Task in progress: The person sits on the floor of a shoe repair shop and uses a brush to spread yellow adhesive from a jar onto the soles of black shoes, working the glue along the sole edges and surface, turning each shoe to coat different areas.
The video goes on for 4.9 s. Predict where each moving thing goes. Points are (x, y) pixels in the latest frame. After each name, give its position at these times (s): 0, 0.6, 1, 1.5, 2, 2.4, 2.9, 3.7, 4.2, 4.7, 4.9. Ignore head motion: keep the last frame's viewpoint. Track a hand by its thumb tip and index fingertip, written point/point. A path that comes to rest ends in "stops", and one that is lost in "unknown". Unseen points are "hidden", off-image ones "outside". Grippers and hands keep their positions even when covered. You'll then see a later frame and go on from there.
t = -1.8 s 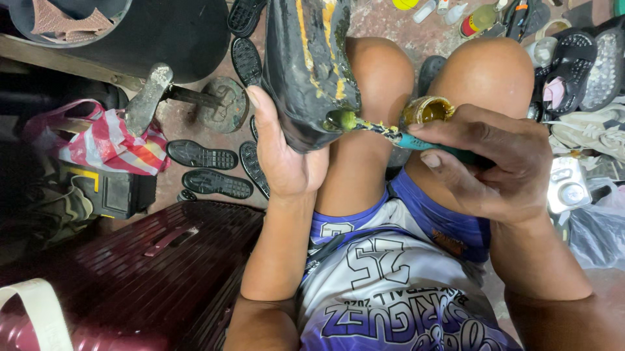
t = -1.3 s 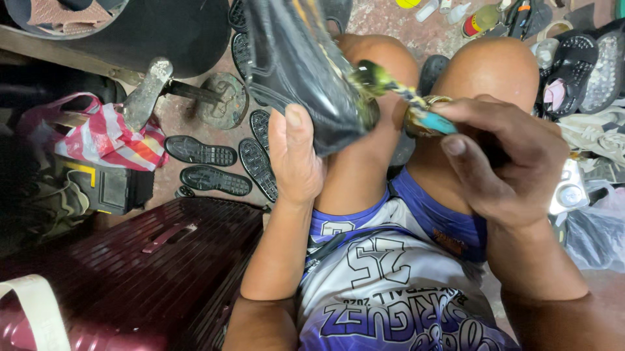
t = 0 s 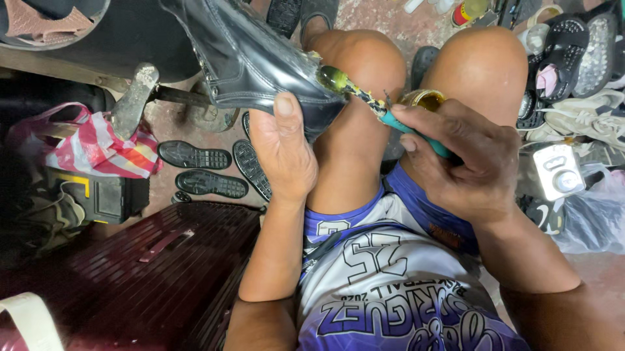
black leather shoe: (256, 57) (276, 61) (295, 69) (287, 66) (214, 79) (218, 67) (233, 48) (273, 62) (280, 61) (279, 56) (275, 55)
teal-handled glue brush: (391, 117) (395, 130) (377, 124) (399, 144) (484, 120) (464, 118) (439, 153) (409, 147) (389, 97) (368, 76) (367, 87)
left hand: (281, 103)/(290, 73) (246, 90)/(278, 62) (258, 118)/(284, 86) (243, 123)/(273, 86) (225, 130)/(229, 87) (221, 124)/(230, 89) (271, 126)/(252, 79) (303, 129)/(288, 88) (313, 129)/(298, 86) (323, 122)/(314, 87) (317, 117)/(315, 88)
right hand: (408, 131)/(405, 104) (405, 146)/(404, 121) (395, 138)/(389, 114) (438, 147)/(428, 125) (516, 143)/(520, 136) (497, 123)/(481, 115) (463, 178)/(462, 149) (424, 166)/(419, 136) (407, 122)/(404, 84) (384, 100)/(383, 67) (381, 111)/(376, 78)

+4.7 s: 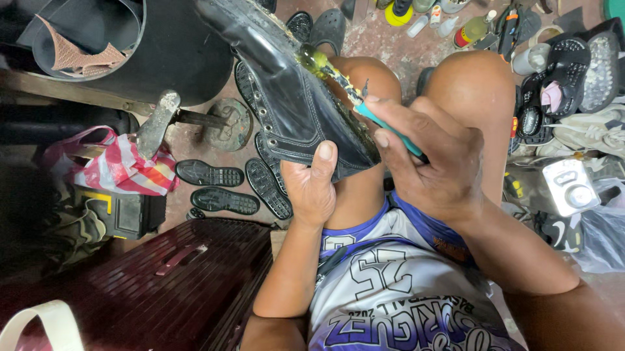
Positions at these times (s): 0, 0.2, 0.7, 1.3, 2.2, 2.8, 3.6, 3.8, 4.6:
black leather shoe: (288, 90) (284, 89) (279, 93) (279, 95) (277, 98) (279, 97) (229, 91) (220, 100) (325, 84)
teal-handled glue brush: (364, 107) (365, 116) (368, 140) (381, 172) (367, 157) (384, 194) (506, 153) (445, 132) (457, 79)
left hand: (327, 146)/(319, 115) (321, 141)/(320, 115) (308, 132)/(305, 108) (283, 139)/(278, 108) (288, 146)/(289, 124) (244, 137)/(278, 103) (210, 157)/(229, 114) (207, 150)/(228, 110) (325, 148)/(326, 126)
right hand: (379, 128)/(376, 100) (378, 136)/(372, 108) (385, 160)/(376, 133) (399, 192)/(388, 166) (387, 171)/(374, 150) (394, 207)/(380, 186) (525, 169)/(515, 148) (460, 140)/(473, 145) (477, 118)/(488, 68)

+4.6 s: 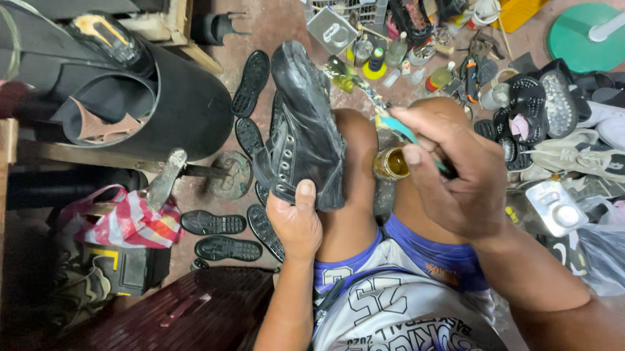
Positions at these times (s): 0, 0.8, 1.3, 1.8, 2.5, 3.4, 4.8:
black leather shoe: (303, 132) (302, 135) (315, 138) (313, 141) (300, 135) (207, 166) (221, 164)
teal-handled glue brush: (390, 121) (362, 150) (357, 174) (346, 153) (360, 170) (447, 167) hidden
left hand: (307, 181)/(308, 164) (300, 178)/(300, 154) (280, 173)/(305, 153) (278, 174)/(302, 153) (270, 171)/(293, 148) (197, 187)/(209, 166) (208, 180)/(220, 155)
right hand: (410, 146)/(408, 112) (379, 171)/(369, 142) (373, 182)/(361, 164) (374, 158)/(355, 146) (381, 174)/(363, 162) (467, 173)/(457, 163) (527, 167)/(507, 166)

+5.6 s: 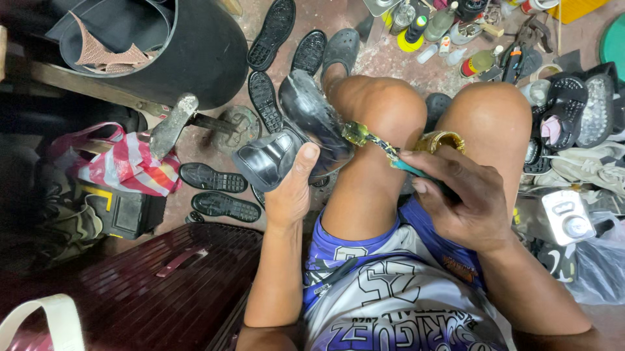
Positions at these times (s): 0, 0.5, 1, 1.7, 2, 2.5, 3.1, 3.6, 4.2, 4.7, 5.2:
black leather shoe: (298, 132) (306, 138) (296, 134) (300, 143) (304, 155) (304, 161) (266, 155) (228, 132) (231, 133) (263, 140) (290, 138)
teal-handled glue brush: (401, 163) (400, 156) (391, 164) (386, 159) (385, 156) (395, 172) (421, 133) (481, 162) (513, 175) (541, 191) (425, 184)
left hand: (312, 147)/(308, 138) (321, 155)/(320, 150) (306, 150)/(300, 135) (318, 159)/(317, 152) (322, 170)/(321, 170) (314, 180)/(307, 176) (299, 182)/(275, 159) (184, 171)/(214, 118) (235, 161)/(231, 118) (243, 152)/(252, 120) (287, 152)/(286, 124)
right hand: (414, 180)/(409, 155) (414, 173)/(409, 146) (406, 181)/(402, 156) (399, 177)/(397, 152) (400, 173)/(395, 148) (412, 182)/(404, 159) (447, 160)/(439, 134) (500, 174)/(503, 171) (542, 183)/(521, 172) (566, 200)/(532, 196) (456, 193)/(442, 173)

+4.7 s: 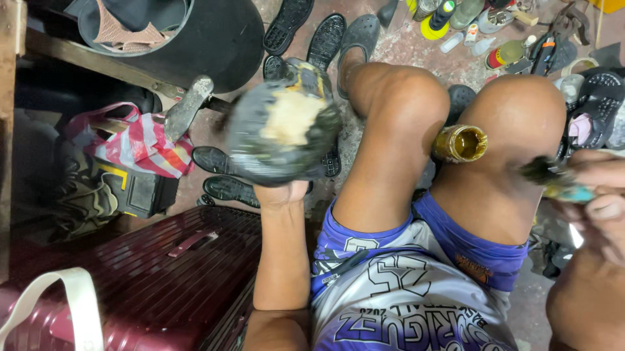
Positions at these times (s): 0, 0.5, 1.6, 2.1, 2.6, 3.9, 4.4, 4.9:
black leather shoe: (281, 125) (310, 123) (303, 126) (292, 131) (298, 123) (289, 150) (289, 148) (285, 147)
teal-handled glue brush: (571, 190) (450, 177) (437, 175) (428, 160) (442, 174) (406, 161) (406, 161) (447, 178)
left hand: (261, 136)/(270, 104) (307, 137)/(306, 108) (336, 159)/(318, 140) (340, 160)/(317, 140) (330, 145)/(320, 135) (354, 185)/(344, 162) (353, 187)/(346, 162) (338, 179)/(292, 148)
right hand: (599, 201)/(560, 195) (483, 188)/(469, 166) (460, 190)/(449, 167) (450, 179)/(443, 153) (463, 186)/(453, 165) (425, 173)/(416, 150) (427, 177)/(417, 152) (473, 191)/(463, 166)

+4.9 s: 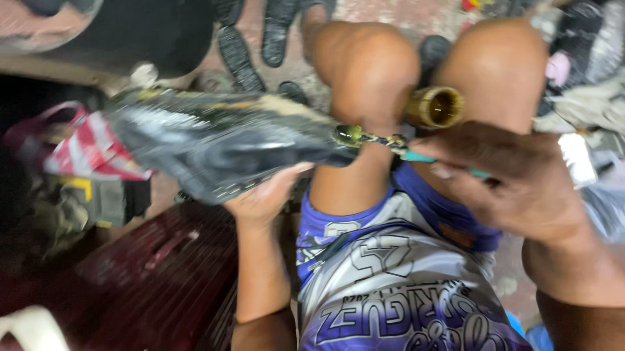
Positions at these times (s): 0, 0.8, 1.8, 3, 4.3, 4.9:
black leather shoe: (229, 138) (248, 135) (267, 128) (264, 141) (274, 155) (312, 172)
teal-handled glue brush: (413, 154) (497, 115) (446, 163) (405, 148) (398, 208) (406, 131)
left hand: (299, 165)/(237, 139) (311, 168)/(268, 144) (337, 167)/(304, 141) (335, 194)/(329, 153) (285, 195)/(249, 140) (347, 250)/(336, 203)
right hand: (444, 165)/(429, 138) (527, 123)/(510, 109) (469, 173)/(459, 150) (423, 162)/(420, 141) (426, 184)/(403, 176) (424, 141)/(411, 122)

